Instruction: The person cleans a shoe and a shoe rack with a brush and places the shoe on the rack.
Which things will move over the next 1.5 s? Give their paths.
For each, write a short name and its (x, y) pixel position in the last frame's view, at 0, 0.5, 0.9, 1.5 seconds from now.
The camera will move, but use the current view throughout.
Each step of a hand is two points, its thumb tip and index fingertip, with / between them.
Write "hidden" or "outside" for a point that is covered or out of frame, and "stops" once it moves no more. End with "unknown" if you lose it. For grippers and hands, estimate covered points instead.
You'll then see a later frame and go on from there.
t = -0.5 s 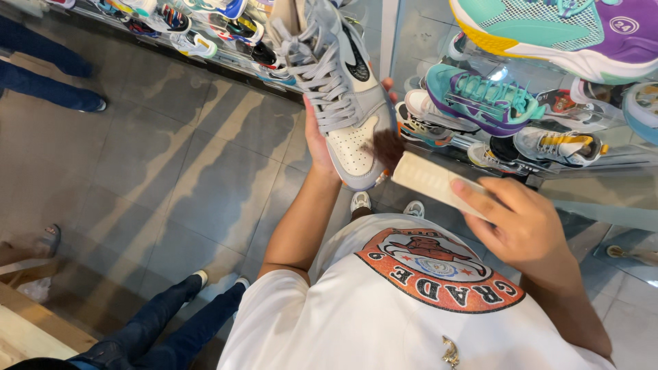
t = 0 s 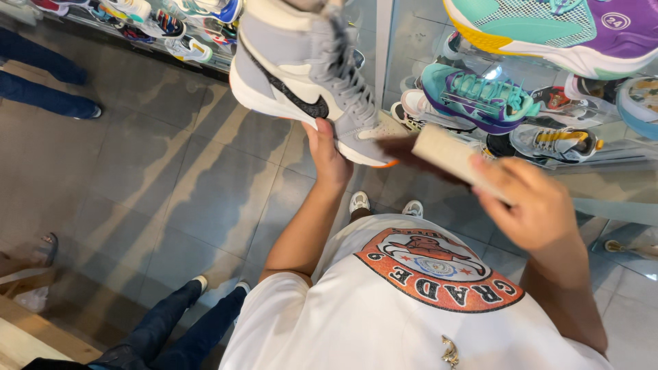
grey and white high-top sneaker: (311, 87) (338, 86) (384, 96) (416, 124)
wooden brush with dark bristles: (452, 160) (448, 159) (442, 162) (486, 157)
left hand: (320, 129)/(313, 98) (336, 127)/(320, 101) (359, 133)/(348, 113) (404, 181)/(369, 134)
right hand: (484, 192)/(481, 167) (482, 190)/(474, 167) (490, 188)/(466, 170) (522, 194)/(528, 163)

